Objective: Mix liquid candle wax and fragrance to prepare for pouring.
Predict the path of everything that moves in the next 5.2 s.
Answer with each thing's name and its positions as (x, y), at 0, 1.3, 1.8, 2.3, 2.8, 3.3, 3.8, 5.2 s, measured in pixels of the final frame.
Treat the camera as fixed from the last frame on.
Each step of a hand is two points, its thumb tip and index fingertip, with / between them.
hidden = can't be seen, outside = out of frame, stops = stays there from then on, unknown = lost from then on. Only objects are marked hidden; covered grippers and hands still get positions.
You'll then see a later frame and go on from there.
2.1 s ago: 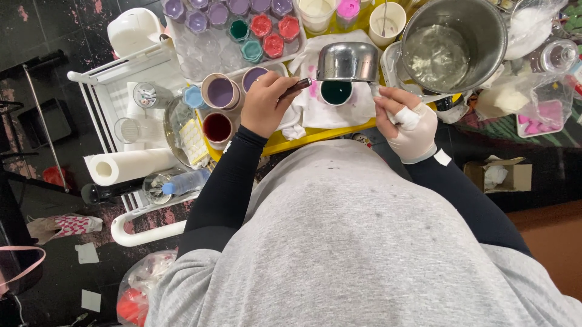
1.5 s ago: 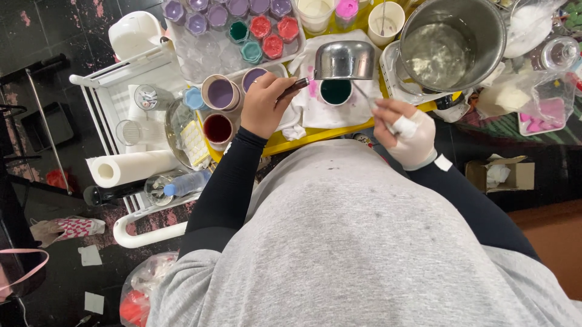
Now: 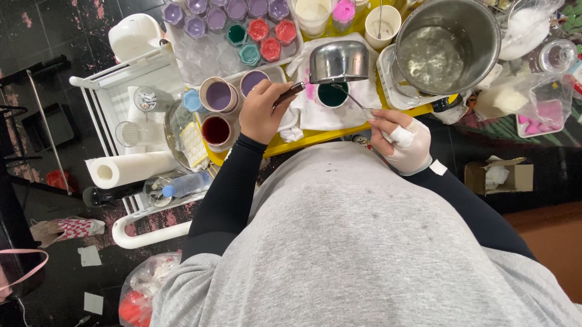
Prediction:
small steel saucepan with brown handle: (337, 63) (345, 78) (342, 79) (343, 80) (340, 66) (343, 69) (350, 79) (341, 58)
long metal spoon with white handle: (364, 108) (377, 101) (375, 98) (375, 100) (375, 104) (385, 100) (384, 102) (375, 104)
left hand: (292, 97)/(290, 85) (296, 103)/(295, 92) (294, 105)/(293, 93) (294, 106)/(293, 94) (294, 101)/(290, 90) (297, 102)/(292, 91) (301, 106)/(299, 94) (297, 101)/(291, 92)
right hand: (374, 125)/(372, 120) (407, 100)/(402, 95) (408, 99)/(402, 94) (407, 100)/(402, 95) (403, 112)/(404, 106) (414, 108)/(414, 102) (413, 103)/(409, 96) (408, 112)/(408, 102)

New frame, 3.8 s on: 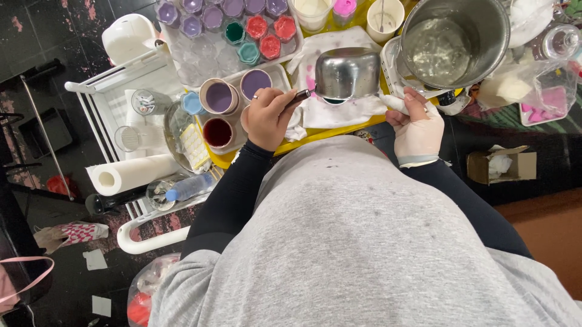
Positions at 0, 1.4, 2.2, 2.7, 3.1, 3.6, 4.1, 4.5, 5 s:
small steel saucepan with brown handle: (346, 74) (337, 53) (324, 41) (356, 47) (402, 34) (433, 11) (424, 15) (422, 11) (421, 9)
long metal spoon with white handle: (382, 96) (373, 99) (397, 92) (416, 67) (444, 42) (464, 36) (454, 48) (443, 49) (448, 44)
left hand: (298, 102)/(295, 91) (294, 98)/(287, 88) (288, 92)/(281, 83) (312, 92)/(305, 81) (350, 81)/(346, 63) (378, 59)/(376, 41) (372, 63)/(370, 44) (369, 62)/(367, 44) (367, 62)/(365, 41)
right hand: (411, 97)/(407, 90) (406, 106)/(407, 96) (441, 102)/(438, 98) (443, 90)/(460, 90) (453, 69)/(460, 70) (484, 60)/(490, 63) (465, 74)/(478, 72) (452, 76)/(461, 74) (452, 72)/(463, 72)

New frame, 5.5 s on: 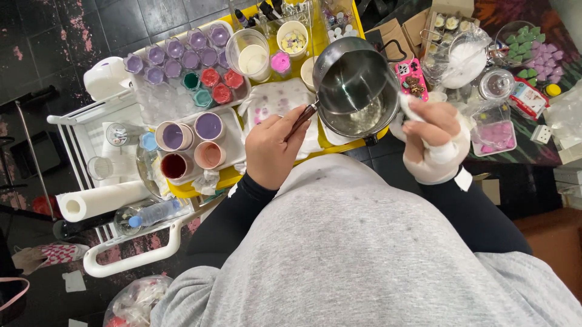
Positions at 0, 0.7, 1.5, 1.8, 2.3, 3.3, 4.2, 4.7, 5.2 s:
small steel saucepan with brown handle: (352, 82) (346, 85) (342, 85) (343, 84) (343, 82) (343, 76) (349, 80) (351, 82) (350, 96)
long metal spoon with white handle: (398, 94) (374, 105) (365, 109) (370, 98) (369, 95) (370, 105) (369, 79) (365, 81) (384, 81)
right hand: (406, 122)/(414, 128) (385, 137)/(385, 141) (371, 143)/(374, 143) (382, 132)/(378, 134) (381, 130)/(375, 133) (386, 134)/(384, 134) (391, 115)/(386, 112) (391, 116)/(383, 112) (407, 97)/(407, 94)

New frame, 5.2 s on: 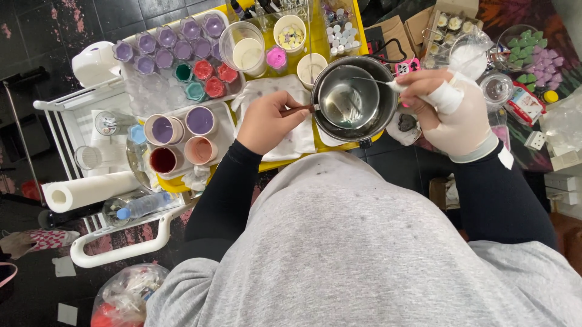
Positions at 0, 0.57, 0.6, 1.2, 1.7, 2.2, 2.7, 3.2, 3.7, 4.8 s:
long metal spoon with white handle: (384, 83) (373, 83) (373, 84) (370, 97) (369, 109) (371, 108) (372, 101) (365, 99) (369, 82) (368, 71)
right hand: (406, 100)/(406, 97) (394, 96)/(398, 88) (394, 96)/(397, 89) (392, 107)/(390, 102) (388, 116)/(388, 111) (391, 118)/(391, 116) (389, 115)/(389, 114) (393, 108)/(393, 111) (411, 85)/(401, 87) (409, 73)/(405, 74)

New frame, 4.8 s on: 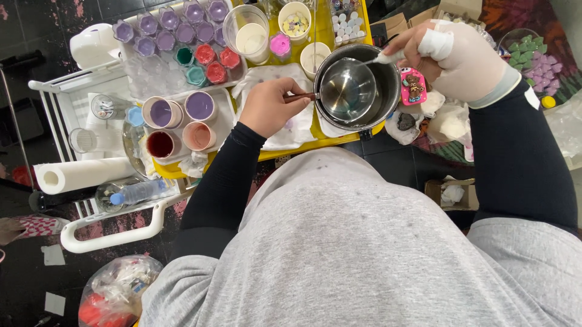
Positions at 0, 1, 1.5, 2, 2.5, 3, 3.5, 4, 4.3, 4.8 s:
long metal spoon with white handle: (377, 60) (384, 84) (382, 92) (380, 97) (371, 107) (384, 86) (366, 90) (362, 97) (360, 95) (365, 87)
right hand: (420, 63)/(416, 63) (399, 91)/(406, 89) (396, 95)/(398, 94) (394, 108)/(392, 107) (382, 115)/(381, 112) (397, 98)/(398, 99) (383, 99)/(384, 99) (378, 108)/(376, 108) (380, 102)/(378, 103) (381, 101)/(380, 103)

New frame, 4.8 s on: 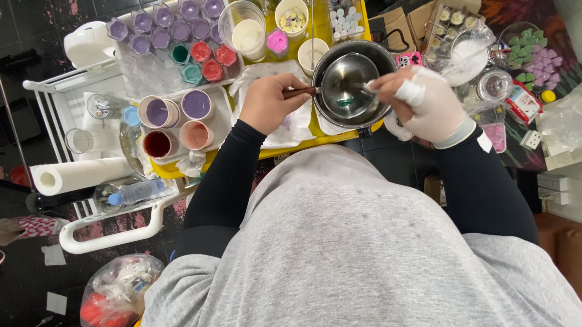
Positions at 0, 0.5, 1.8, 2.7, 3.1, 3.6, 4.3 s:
small steel saucepan with brown handle: (350, 84) (350, 84) (350, 88) (352, 87) (353, 86) (362, 81) (354, 75)
long metal spoon with white handle: (366, 86) (375, 69) (381, 85) (380, 102) (382, 102) (398, 92) (390, 87)
right hand: (383, 100)/(382, 102) (391, 81)/(389, 81) (410, 94)/(402, 91) (393, 116)/(386, 109) (392, 116)/(390, 111) (415, 106)/(423, 109) (414, 102)/(421, 104)

